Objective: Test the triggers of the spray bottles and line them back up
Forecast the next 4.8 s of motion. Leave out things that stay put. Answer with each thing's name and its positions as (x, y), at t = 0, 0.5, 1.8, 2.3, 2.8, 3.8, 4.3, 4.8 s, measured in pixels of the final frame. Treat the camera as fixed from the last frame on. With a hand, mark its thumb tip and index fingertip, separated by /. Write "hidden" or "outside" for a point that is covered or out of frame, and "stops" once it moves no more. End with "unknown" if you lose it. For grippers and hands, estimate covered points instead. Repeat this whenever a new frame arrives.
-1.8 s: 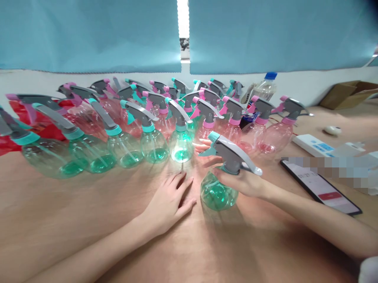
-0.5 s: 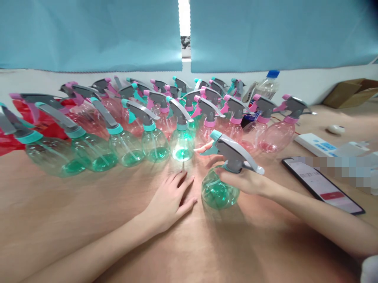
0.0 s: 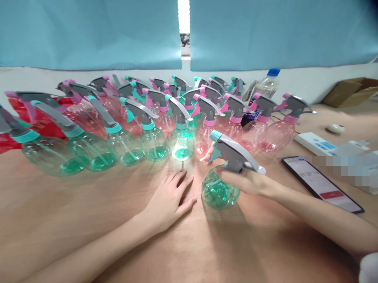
right hand: (220, 171)/(216, 168) (220, 172)/(212, 163) (219, 173)/(198, 155) (220, 173)/(202, 157) (220, 172)/(201, 156) (220, 172)/(207, 161) (219, 173)/(198, 151) (219, 173)/(201, 151)

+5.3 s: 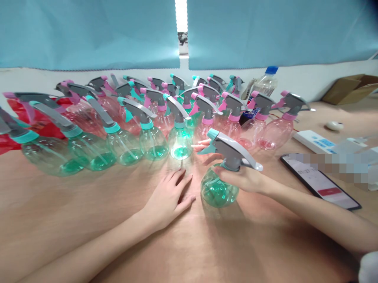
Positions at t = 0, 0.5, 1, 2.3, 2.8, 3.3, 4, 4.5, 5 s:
right hand: (218, 170)/(199, 152) (218, 170)/(199, 153) (219, 171)/(195, 145) (217, 170)/(197, 148) (215, 170)/(199, 145) (214, 169)/(207, 164) (218, 171)/(201, 148) (219, 169)/(204, 153) unknown

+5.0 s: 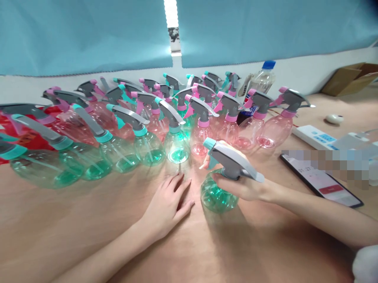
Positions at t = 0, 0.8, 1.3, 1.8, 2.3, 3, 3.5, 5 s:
green spray bottle: (221, 184) (222, 184) (222, 183) (196, 192) (66, 251) outside outside (6, 179)
green spray bottle: (34, 163) (34, 163) (34, 163) (34, 163) (34, 163) (34, 163) (34, 163) (24, 200)
left hand: (191, 200)/(191, 181) (191, 200)/(191, 181) (194, 201)/(195, 181) (193, 223)/(186, 184) (95, 254)/(72, 222) outside (5, 188)/outside unknown

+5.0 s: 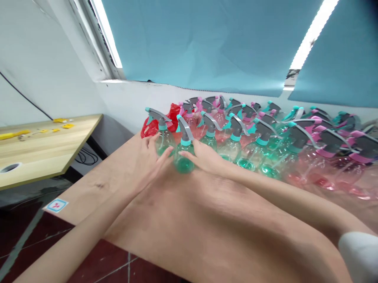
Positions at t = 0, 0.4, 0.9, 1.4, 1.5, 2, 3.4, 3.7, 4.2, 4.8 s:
green spray bottle: (185, 151) (218, 185) (291, 203) (357, 225) outside outside outside outside outside outside
right hand: (181, 152)/(188, 146) (223, 193)/(222, 179) (314, 220)/(289, 193) unknown

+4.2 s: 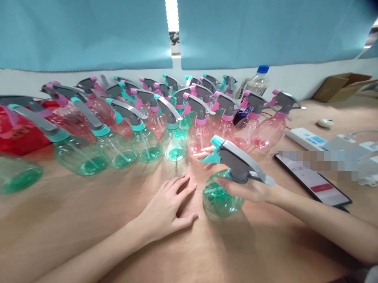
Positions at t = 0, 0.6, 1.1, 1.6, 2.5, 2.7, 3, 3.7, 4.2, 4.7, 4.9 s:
right hand: (218, 178)/(205, 160) (219, 179)/(202, 162) (221, 180)/(202, 161) (224, 179)/(212, 172) (222, 180)/(205, 167) (220, 180)/(202, 161) (219, 180)/(203, 159) (218, 181)/(201, 157) (219, 180)/(205, 160) (223, 181)/(215, 173) (223, 180)/(216, 174)

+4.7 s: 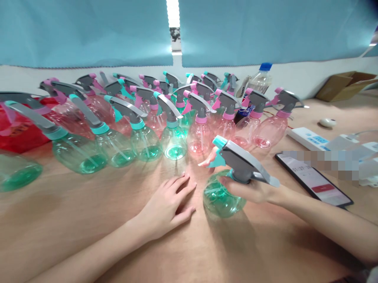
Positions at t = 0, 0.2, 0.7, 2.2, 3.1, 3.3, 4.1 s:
right hand: (223, 180)/(215, 172) (223, 179)/(217, 174) (222, 180)/(204, 166) (220, 180)/(200, 157) (223, 180)/(201, 162) (223, 180)/(203, 162) (224, 180)/(220, 170)

